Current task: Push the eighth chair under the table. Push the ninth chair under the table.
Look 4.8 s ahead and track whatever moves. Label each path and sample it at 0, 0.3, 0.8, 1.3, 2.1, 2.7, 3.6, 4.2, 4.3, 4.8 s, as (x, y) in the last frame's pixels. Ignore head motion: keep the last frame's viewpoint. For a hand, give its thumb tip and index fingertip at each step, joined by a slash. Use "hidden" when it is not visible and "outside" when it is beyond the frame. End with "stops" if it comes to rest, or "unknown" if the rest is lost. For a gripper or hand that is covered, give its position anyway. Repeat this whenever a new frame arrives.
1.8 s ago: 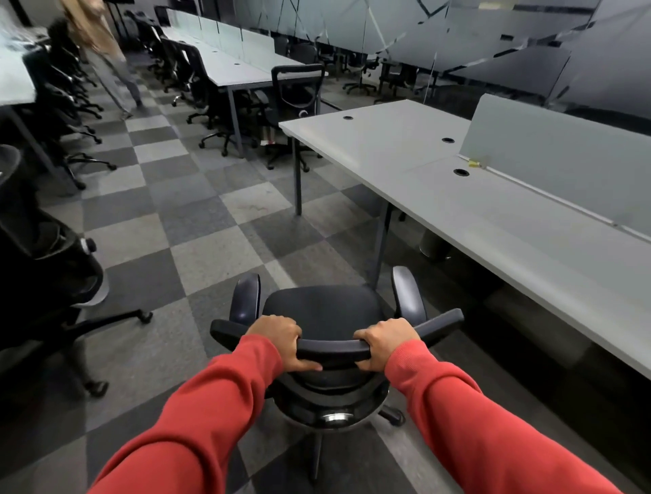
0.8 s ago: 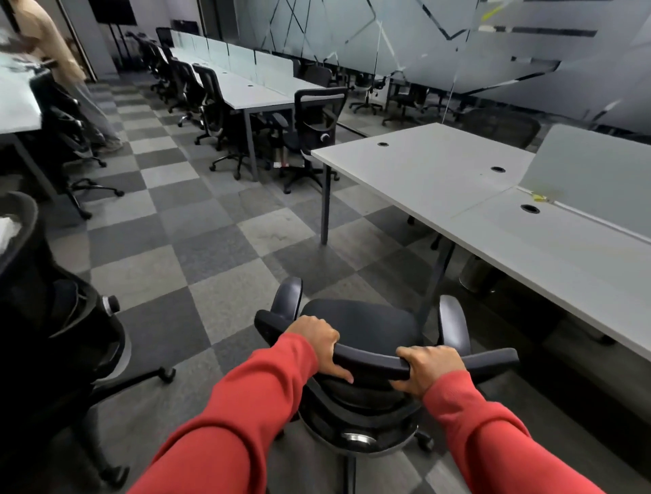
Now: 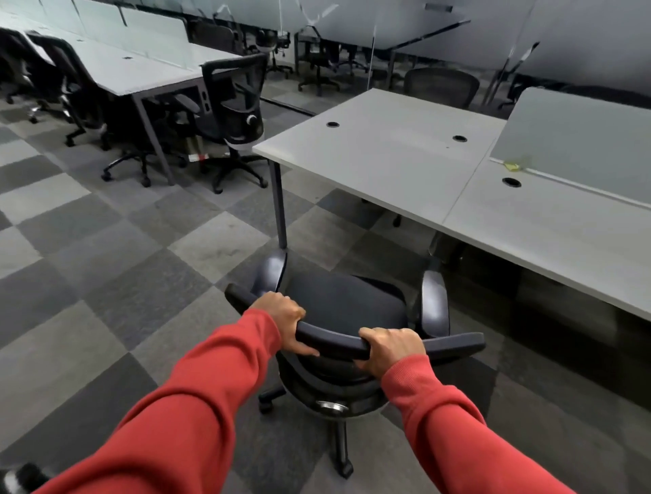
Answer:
black mesh office chair: (341, 344) (321, 300) (313, 242) (299, 193) (310, 171) (321, 171) (309, 163) (302, 167) (304, 170) (298, 170)
left hand: (315, 351)/(288, 322) (297, 305)/(276, 280) (282, 233)/(277, 222) (285, 194)/(279, 184) (311, 173)/(305, 162) (318, 165)/(313, 162) (319, 165)/(310, 162) (324, 154)/(316, 165) (327, 154)/(321, 166) (340, 226)/(363, 215)
right hand: (351, 351)/(362, 334) (327, 309)/(338, 293) (305, 259)/(317, 246) (299, 206)/(316, 204) (315, 169)/(336, 176) (325, 169)/(344, 176) (324, 168)/(345, 175) (325, 172)/(343, 174) (334, 179)/(346, 170) (336, 239)/(354, 230)

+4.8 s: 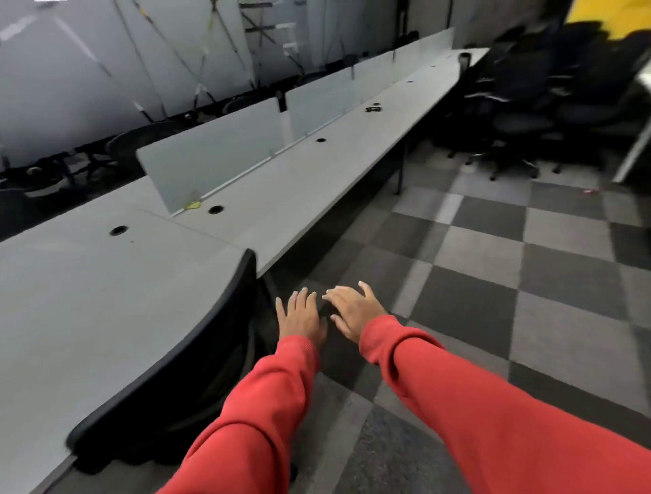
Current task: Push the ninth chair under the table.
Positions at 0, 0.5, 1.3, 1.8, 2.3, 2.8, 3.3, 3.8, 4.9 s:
left hand: (331, 316)/(320, 290) (518, 311)/(512, 287) (517, 205)/(522, 191) (527, 169)/(530, 157) (542, 146)/(540, 136) (530, 124)/(529, 118) (525, 115)/(526, 109) (540, 101)/(541, 96) (521, 80)/(519, 78)
right hand: (344, 325)/(336, 302) (554, 324)/(552, 301) (545, 216)/(548, 203) (548, 172)/(555, 159) (564, 137)/(568, 128) (546, 125)/(551, 116) (538, 113)/(543, 106) (550, 101)/(554, 94) (534, 81)/(536, 77)

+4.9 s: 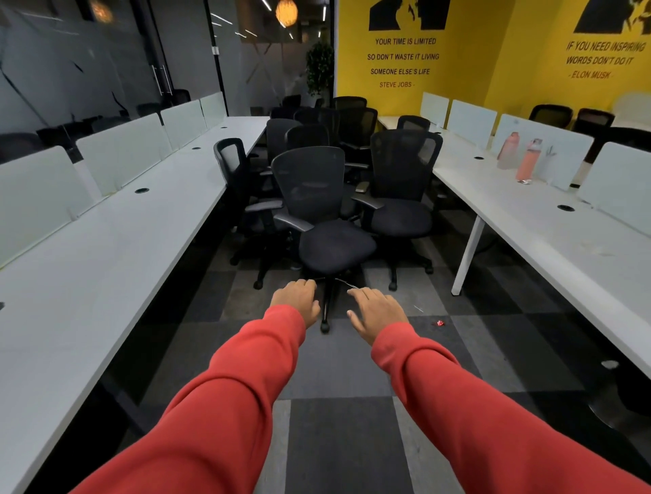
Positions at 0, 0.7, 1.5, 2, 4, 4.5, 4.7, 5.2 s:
black mesh office chair: (323, 224) (323, 224) (323, 224) (323, 224) (315, 211) (312, 220) (312, 221) (317, 241)
left hand: (315, 300)/(310, 287) (319, 229)/(314, 222) (286, 193)/(284, 190) (288, 182)/(285, 181) unknown
right hand: (348, 310)/(350, 289) (334, 225)/(334, 217) (296, 187)/(296, 182) (296, 179)/(297, 175) (268, 164)/(278, 156) (266, 179)/(272, 172) (272, 185)/(277, 180) (300, 200)/(301, 196)

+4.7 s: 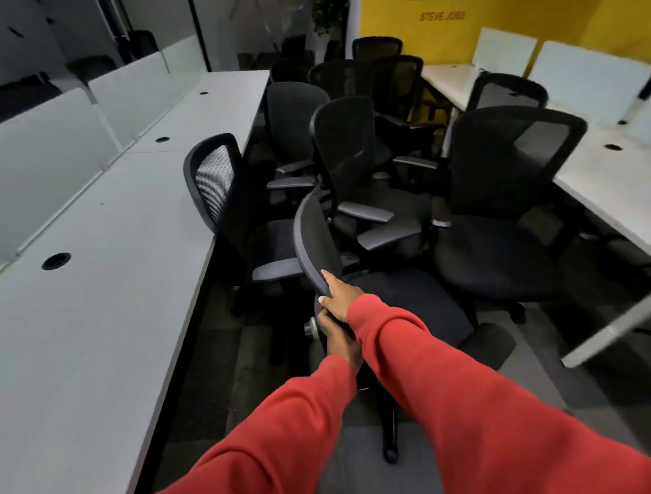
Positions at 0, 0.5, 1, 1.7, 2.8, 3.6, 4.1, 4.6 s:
black mesh office chair: (371, 293) (383, 334) (404, 373) (473, 477) outside outside outside outside
right hand: (323, 303)/(329, 278) (402, 365)/(401, 346) (512, 480)/(504, 455) outside outside unknown

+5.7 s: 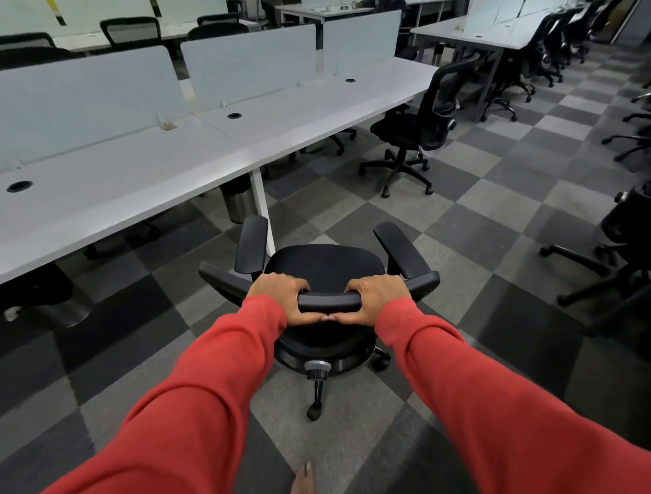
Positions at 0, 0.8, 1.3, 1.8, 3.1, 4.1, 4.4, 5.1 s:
black mesh office chair: (323, 308) (369, 220) (397, 192) (422, 168) (419, 131) (383, 120) (387, 118) (391, 119)
left hand: (328, 317)/(308, 290) (386, 223)/(362, 214) (412, 192)/(388, 187) (446, 165)/(420, 166) (434, 122)/(414, 129) (392, 106)/(377, 114) (385, 101)/(378, 116) (375, 111)/(362, 114)
right hand: (330, 315)/(349, 292) (388, 218)/(398, 212) (415, 189)/(419, 185) (448, 167)/(441, 162) (428, 128)/(413, 123) (389, 115)/(377, 112) (390, 111)/(380, 110) (375, 107)/(368, 108)

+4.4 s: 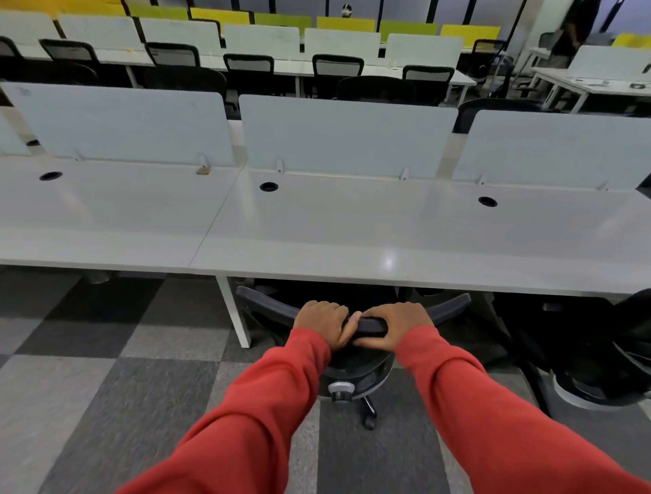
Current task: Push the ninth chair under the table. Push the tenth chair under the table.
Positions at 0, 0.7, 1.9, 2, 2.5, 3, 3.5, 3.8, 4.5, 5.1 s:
left hand: (358, 315)/(336, 329) (307, 323)/(296, 308) outside outside unknown
right hand: (353, 341)/(359, 316) (325, 313)/(319, 304) outside outside outside unknown

